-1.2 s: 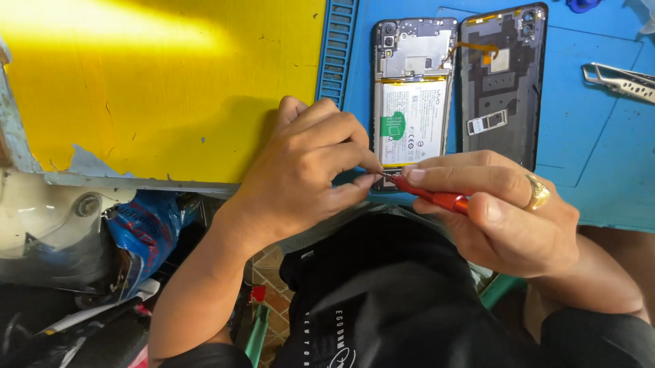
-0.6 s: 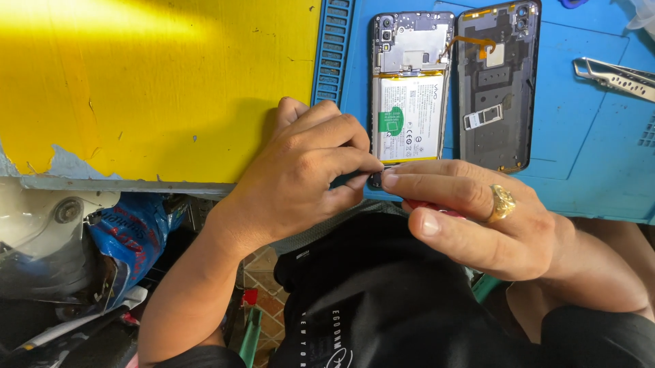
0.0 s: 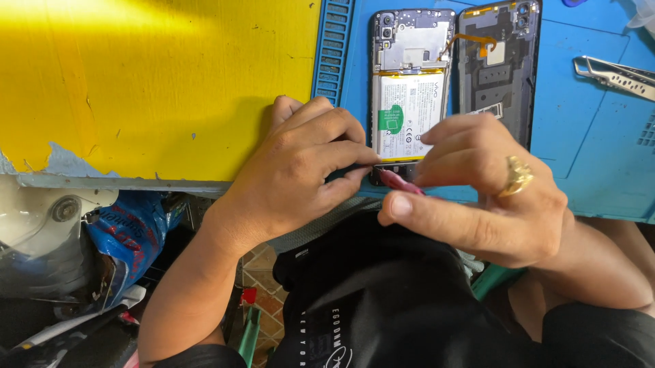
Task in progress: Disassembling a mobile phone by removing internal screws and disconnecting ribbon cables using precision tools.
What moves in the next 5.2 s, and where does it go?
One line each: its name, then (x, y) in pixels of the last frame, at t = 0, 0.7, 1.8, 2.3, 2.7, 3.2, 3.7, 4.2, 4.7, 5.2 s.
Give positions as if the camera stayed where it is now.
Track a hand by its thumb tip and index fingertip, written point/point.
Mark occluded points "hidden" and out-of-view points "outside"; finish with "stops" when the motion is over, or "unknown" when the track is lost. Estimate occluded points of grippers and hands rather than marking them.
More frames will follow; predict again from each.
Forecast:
red precision screwdriver: (399, 183) (434, 194) (414, 187) (413, 202) outside outside (551, 194) (446, 217) (461, 222) (454, 223)
left hand: (371, 168)/(375, 163) (384, 176)/(377, 164) (381, 173)/(376, 167) (383, 175)/(376, 170) (441, 158)/(434, 156) (542, 145)/(520, 176) (432, 163)/(410, 160) (382, 191)/(378, 187) (406, 189)/(403, 188) (389, 190)/(406, 190)
right hand: (402, 215)/(390, 200) (409, 210)/(398, 195) (404, 211)/(378, 201) (388, 217)/(369, 210) outside outside (507, 195)/(638, 164) (423, 212)/(491, 223) (440, 219)/(493, 236) (445, 226)/(460, 236)

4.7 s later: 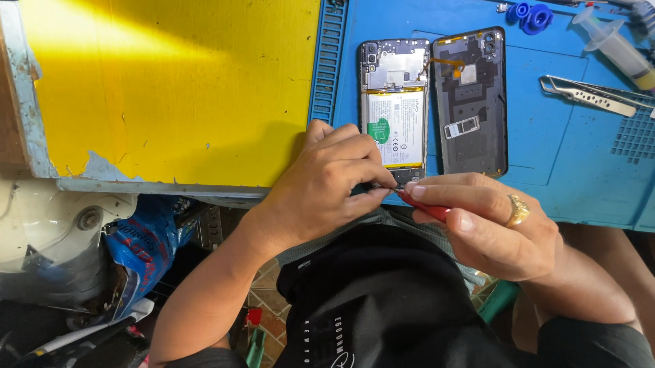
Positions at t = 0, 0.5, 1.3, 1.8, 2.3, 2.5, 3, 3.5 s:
red precision screwdriver: (432, 209) (430, 214) (435, 231) (458, 234) (452, 227) (448, 223) (439, 215) (431, 206)
left hand: (391, 189)/(390, 188) (377, 190)/(393, 191) (388, 178)/(392, 170) (392, 180)/(396, 170) (390, 183)/(393, 172) (388, 185)/(395, 172) (388, 183)/(388, 178) (386, 180)/(390, 172)
right hand: (419, 212)/(450, 212) (426, 220)/(432, 222) (430, 246)/(410, 249) (443, 241)/(426, 237) (429, 243)/(418, 235) (436, 245)/(424, 238) (427, 225)/(405, 222) (430, 222)/(412, 213)

